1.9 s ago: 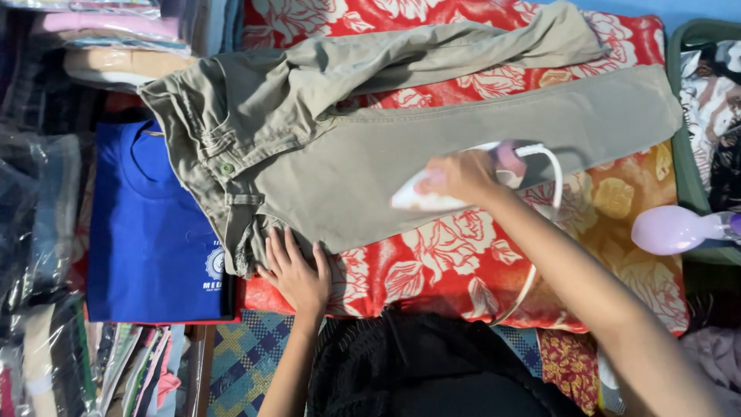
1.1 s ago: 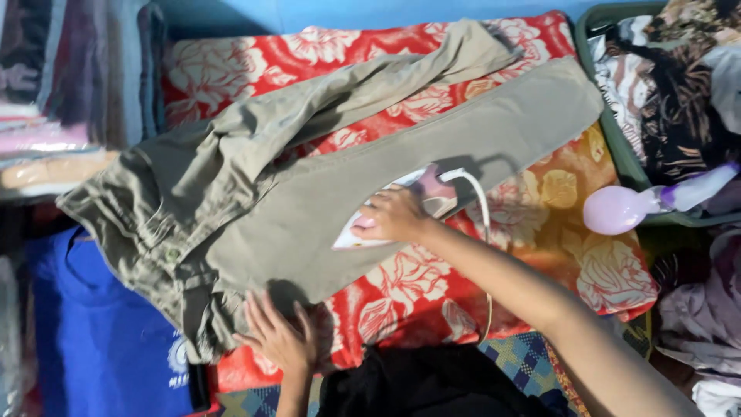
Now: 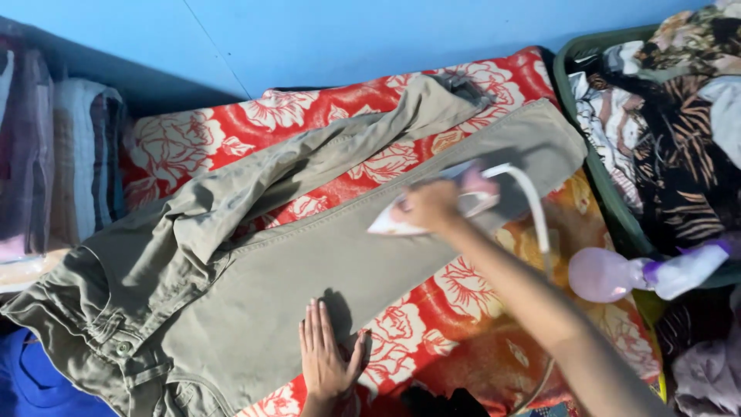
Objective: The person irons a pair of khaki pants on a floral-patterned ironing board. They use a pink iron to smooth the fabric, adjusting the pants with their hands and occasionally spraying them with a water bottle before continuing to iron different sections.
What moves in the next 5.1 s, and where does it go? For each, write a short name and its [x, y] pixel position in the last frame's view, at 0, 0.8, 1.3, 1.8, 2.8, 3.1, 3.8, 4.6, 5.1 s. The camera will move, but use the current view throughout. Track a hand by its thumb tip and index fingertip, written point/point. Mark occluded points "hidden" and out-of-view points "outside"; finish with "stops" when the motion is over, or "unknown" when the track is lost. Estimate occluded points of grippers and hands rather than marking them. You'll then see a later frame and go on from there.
pink and white iron: [438, 203] [463, 199] [386, 250] [412, 239] [300, 264] [456, 259] [505, 335] [511, 316] [511, 316]
khaki pants: [284, 249] [265, 265] [265, 268] [266, 269] [226, 276] [241, 274] [246, 295] [342, 238] [291, 266]
left hand: [363, 337]/[321, 304] [350, 341]/[306, 311] [347, 341]/[293, 319] [323, 348]/[284, 319] outside outside [220, 391]/[218, 363] [261, 222]/[235, 214] unknown
right hand: [393, 206]/[409, 197] [420, 196]/[442, 190] [341, 259]/[363, 254] [363, 239]/[385, 231] [254, 281]/[253, 257] [403, 228]/[422, 212] [516, 309]/[508, 300] [430, 228]/[461, 237] [435, 129]/[449, 134]

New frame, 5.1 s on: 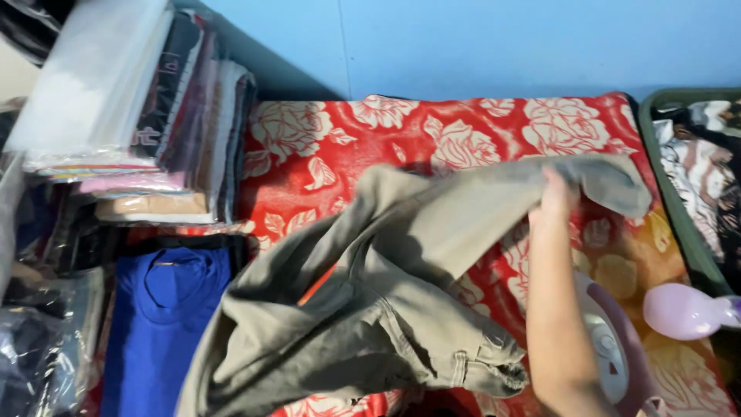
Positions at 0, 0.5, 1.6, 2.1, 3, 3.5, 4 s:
khaki pants: [382, 266] [373, 261] [552, 158] [515, 157] [547, 162] [583, 188] [579, 229]
right hand: [540, 161]/[548, 170] [436, 187]/[458, 158] [712, 115]/[707, 88] [599, 199]/[592, 200] [705, 126]/[702, 136] [734, 163]/[730, 155] [358, 361]/[373, 346]

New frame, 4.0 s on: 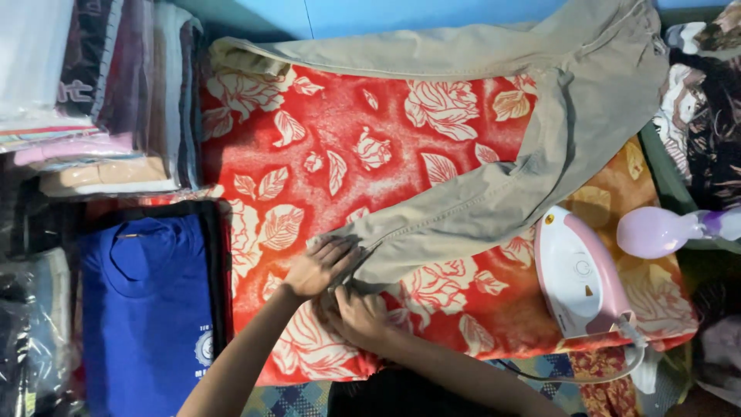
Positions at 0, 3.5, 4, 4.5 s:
khaki pants: [538, 162] [488, 175] [495, 146] [495, 130]
right hand: [328, 313]/[343, 297] [646, 97]/[715, 83] [615, 139]/[625, 133] [594, 119]/[655, 101]

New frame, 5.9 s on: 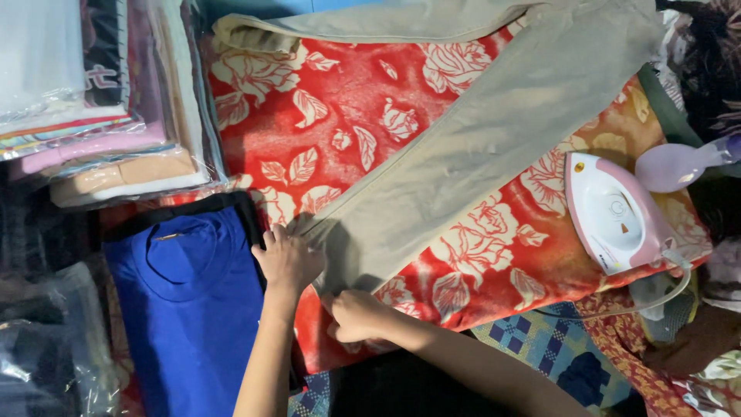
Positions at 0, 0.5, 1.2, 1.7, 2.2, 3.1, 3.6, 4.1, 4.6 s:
khaki pants: [492, 122] [518, 101] [500, 101] [515, 73] [515, 96] [517, 85] [516, 85] [513, 92] [507, 73]
left hand: [317, 251]/[303, 242] [387, 238]/[367, 206] [292, 241]/[297, 260] [335, 207]/[327, 211] [482, 188]/[430, 160] [544, 136]/[527, 106] [537, 139]/[502, 109] [534, 144]/[500, 112] [426, 186]/[396, 163]
right hand: [335, 329]/[337, 311] [381, 239]/[361, 209] [487, 40]/[501, 42] [467, 90]/[468, 55] [548, 67]/[541, 50] [499, 95]/[492, 79] [532, 108]/[520, 83] [537, 56]/[535, 33] [476, 112]/[493, 88]

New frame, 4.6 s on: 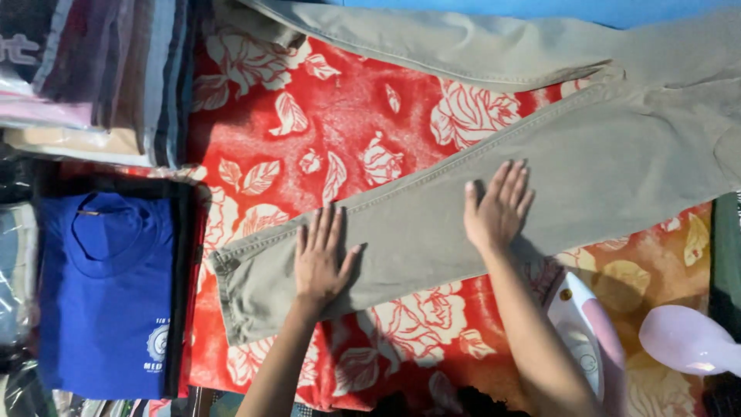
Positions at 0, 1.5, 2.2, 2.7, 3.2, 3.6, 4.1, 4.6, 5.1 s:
khaki pants: [521, 162] [487, 205] [474, 211] [453, 211] [427, 236] [433, 235] [428, 248] [476, 228] [504, 226]
lilac spray bottle: [692, 342] [692, 342] [692, 342] [692, 342] [692, 342] [692, 342] [692, 342] [692, 342] [735, 344]
left hand: [360, 248]/[341, 209] [240, 238]/[221, 231] [227, 225]/[213, 226] [222, 246]/[214, 246] [220, 240]/[209, 238] [232, 222]/[225, 223] [226, 231]/[207, 224] [278, 274]/[254, 232] [269, 280]/[237, 243]
right hand: [469, 186]/[507, 165] [364, 205]/[356, 197] [358, 200]/[356, 196] [308, 224]/[336, 198] [233, 325]/[226, 291] [228, 309]/[234, 309] [196, 363]/[213, 327] outside outside

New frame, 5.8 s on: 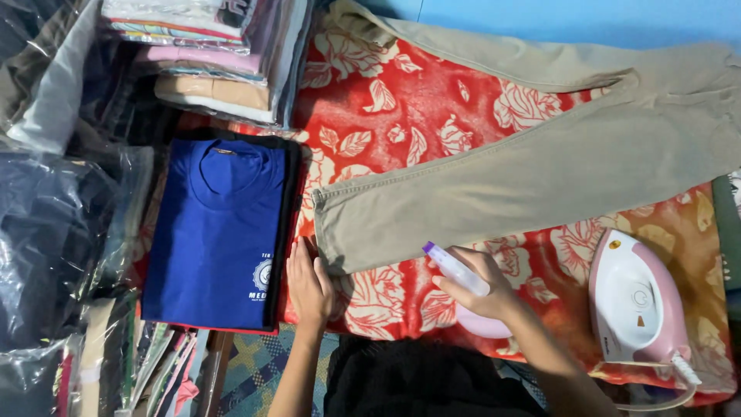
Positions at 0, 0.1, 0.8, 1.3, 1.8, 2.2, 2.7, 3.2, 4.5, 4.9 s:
pink and white iron: [636, 299] [636, 299] [636, 299] [636, 299] [636, 299] [636, 299] [636, 299] [636, 299] [616, 300] [575, 282]
khaki pants: [550, 156] [550, 156] [550, 156] [550, 156] [550, 156] [550, 156] [550, 156] [550, 156] [576, 151] [559, 156]
lilac spray bottle: [475, 301] [458, 303] [553, 335] [641, 328] [649, 317] [566, 337] [482, 339] [577, 351] [704, 276] [704, 276]
left hand: [319, 260]/[302, 238] [313, 259]/[297, 238] [322, 247]/[311, 227] [321, 242]/[311, 223] [322, 241]/[312, 222] [318, 245]/[309, 227] [309, 246]/[300, 227] [312, 245]/[306, 225] [328, 234]/[306, 217] [315, 203]/[300, 187]
right hand: [438, 282]/[440, 277] [432, 291]/[437, 291] [537, 299]/[535, 314] [637, 293]/[631, 287] [647, 278]/[643, 266] [544, 303]/[539, 297] [451, 328]/[455, 316] [572, 305]/[562, 302] [665, 283]/[664, 301] [602, 253]/[613, 296]

